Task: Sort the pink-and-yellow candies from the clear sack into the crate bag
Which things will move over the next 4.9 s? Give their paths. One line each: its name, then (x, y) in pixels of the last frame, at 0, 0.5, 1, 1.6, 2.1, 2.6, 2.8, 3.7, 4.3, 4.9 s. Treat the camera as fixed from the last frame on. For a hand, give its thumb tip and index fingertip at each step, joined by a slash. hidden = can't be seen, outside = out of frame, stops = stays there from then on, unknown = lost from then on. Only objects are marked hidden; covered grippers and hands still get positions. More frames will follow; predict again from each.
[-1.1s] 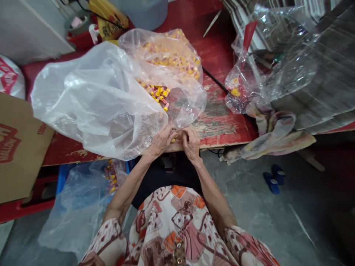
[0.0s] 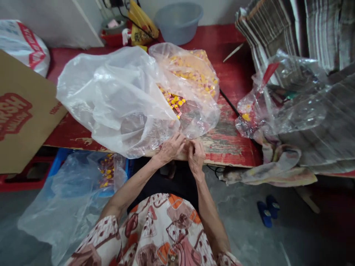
left hand: (184, 142)/(185, 141) (179, 138)/(180, 137) (182, 141)/(183, 140) (180, 139)/(181, 135) (182, 142)/(182, 142) (173, 135)/(175, 138) (180, 143)/(180, 142) (174, 142)/(180, 138) stops

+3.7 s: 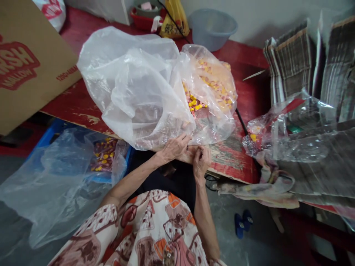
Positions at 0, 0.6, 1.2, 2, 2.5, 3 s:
small bunch of pink-and-yellow candies: hidden (187, 147) hidden hidden hidden (177, 148)

